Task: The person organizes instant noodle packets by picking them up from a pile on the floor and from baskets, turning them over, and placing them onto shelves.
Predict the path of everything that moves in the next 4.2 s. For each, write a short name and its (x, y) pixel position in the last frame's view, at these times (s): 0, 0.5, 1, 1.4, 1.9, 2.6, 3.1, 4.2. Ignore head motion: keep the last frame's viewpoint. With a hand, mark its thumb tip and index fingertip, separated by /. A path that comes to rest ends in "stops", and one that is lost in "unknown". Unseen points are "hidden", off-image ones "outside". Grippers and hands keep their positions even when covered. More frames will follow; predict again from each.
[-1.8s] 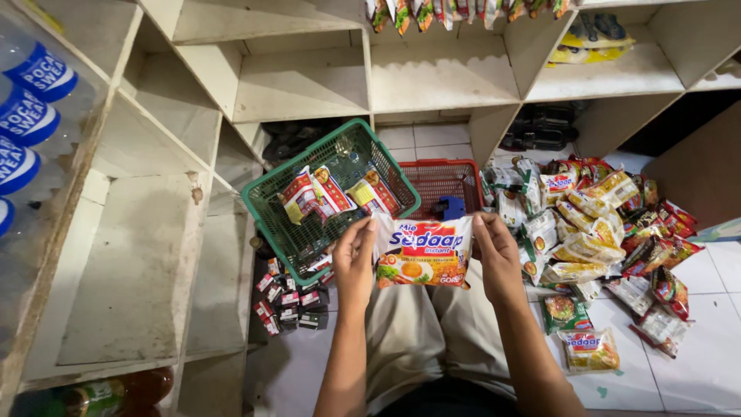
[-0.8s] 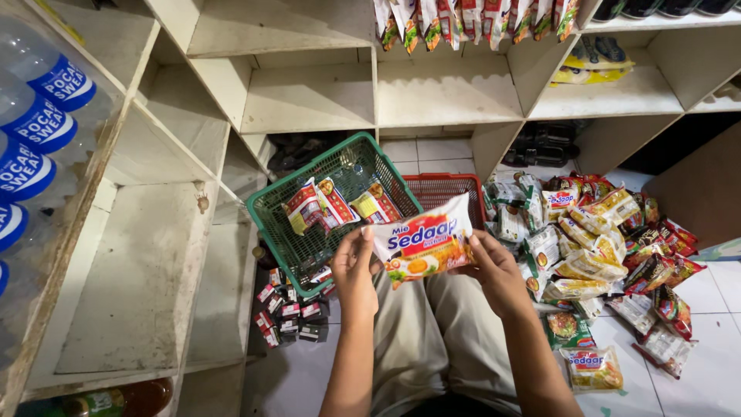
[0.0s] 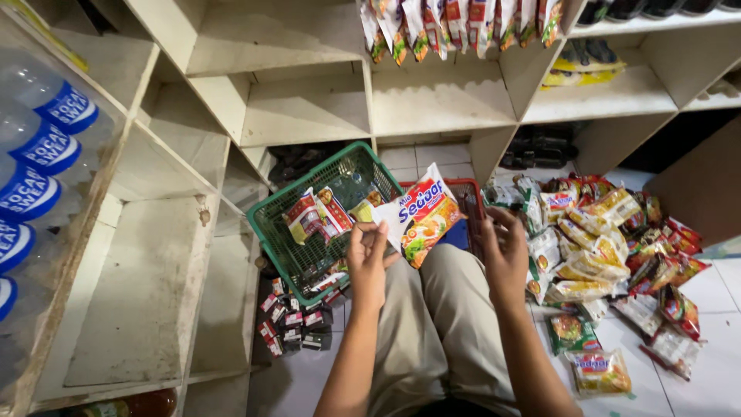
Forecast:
white and orange Mie Sedaap noodle packet: (421, 215) (446, 106) outside outside outside hidden hidden hidden
white and orange Mie Sedaap noodle packet: (304, 217) (304, 217) (304, 217) (304, 217) (304, 217) (304, 217) (312, 215) (430, 232)
left hand: (383, 227)/(381, 232) (438, 153)/(434, 154) outside outside outside (309, 196)/(295, 177) (319, 221)/(312, 209) (395, 245)/(399, 238)
right hand: (488, 226)/(490, 214) (434, 175)/(460, 123) outside outside outside (351, 185)/(350, 162) (327, 215)/(325, 222) (463, 252)/(452, 249)

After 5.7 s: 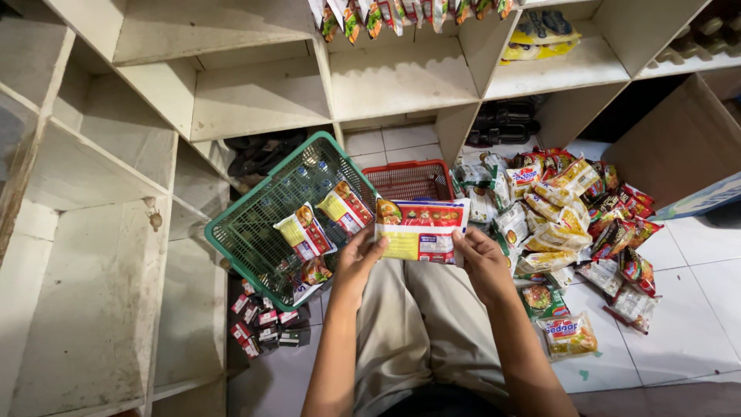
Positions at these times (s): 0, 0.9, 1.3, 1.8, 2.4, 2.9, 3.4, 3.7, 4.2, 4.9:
white and orange Mie Sedaap noodle packet: (421, 231) (404, 242) (398, 237) (366, 233) (419, 229) (388, 224) (388, 243) (404, 236) (398, 241) (401, 243)
left hand: (385, 241)/(383, 223) (358, 217)/(368, 207) (367, 212)/(375, 206) (320, 212)/(329, 206) (378, 233)/(376, 219) (368, 231)/(349, 206) (357, 245)/(346, 208) (349, 231)/(351, 219) (339, 230)/(341, 226) (343, 224)/(348, 222)
right hand: (456, 233)/(451, 240) (444, 245)/(437, 246) (421, 238)/(438, 199) (423, 256)/(433, 211) (423, 242)/(432, 220) (387, 288)/(392, 246) (468, 232)/(449, 214) (452, 239)/(446, 234) (441, 247)/(438, 246) (456, 219)/(455, 218)

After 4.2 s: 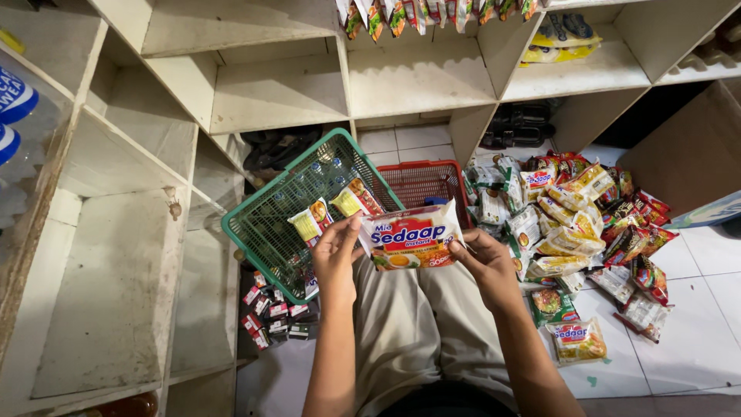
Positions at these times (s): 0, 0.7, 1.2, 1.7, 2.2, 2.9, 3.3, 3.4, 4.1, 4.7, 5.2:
white and orange Mie Sedaap noodle packet: (412, 237) (415, 239) (411, 219) (416, 188) (420, 58) outside outside outside hidden hidden hidden
left hand: (354, 224)/(356, 221) (358, 219)/(362, 217) (355, 210)/(358, 201) (365, 189)/(375, 187) (403, 106)/(398, 81) outside outside outside (354, 97)/(337, 52) (303, 244)/(285, 221) (316, 233)/(293, 208)
right hand: (454, 246)/(451, 244) (470, 219)/(470, 217) (461, 230)/(455, 221) (473, 202)/(477, 181) (403, 144)/(433, 81) outside outside outside (386, 92)/(392, 53) (324, 227)/(324, 199) (324, 221)/(331, 199)

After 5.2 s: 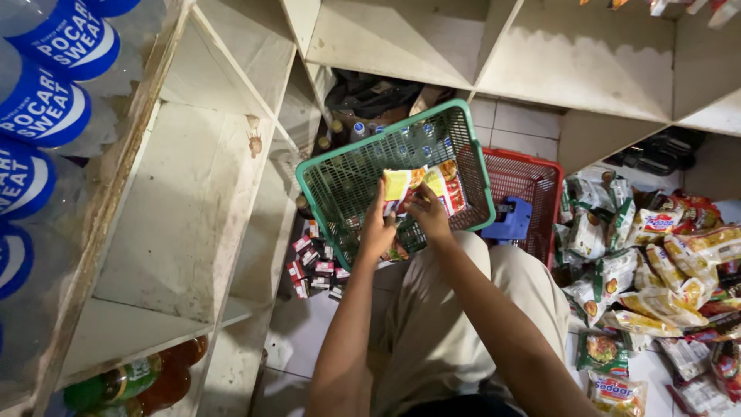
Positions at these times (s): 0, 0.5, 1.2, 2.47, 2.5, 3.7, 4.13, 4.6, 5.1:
white and orange Mie Sedaap noodle packet: (404, 189) (475, 204) (576, 290) (609, 303) (615, 306) (573, 309) (597, 269) outside outside
left hand: (394, 215)/(379, 181) (465, 251)/(473, 225) (534, 266)/(534, 262) (619, 343)/(639, 291) (609, 334)/(626, 280) (533, 274)/(534, 276) (575, 298)/(579, 272) outside outside
right hand: (404, 203)/(418, 178) (493, 211)/(494, 195) (638, 309)/(623, 282) (627, 321)/(632, 294) (628, 320)/(637, 296) (662, 318)/(637, 301) (555, 337)/(621, 287) (689, 187)/outside outside

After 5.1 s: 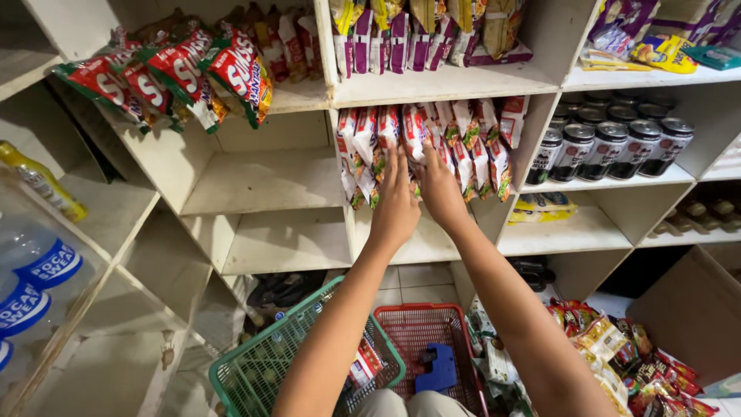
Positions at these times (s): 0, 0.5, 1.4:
left hand: (408, 188)/(398, 148) (412, 189)/(401, 149) (332, 383)/(328, 343)
right hand: (421, 169)/(426, 144) (415, 160)/(425, 132) (355, 370)/(356, 338)

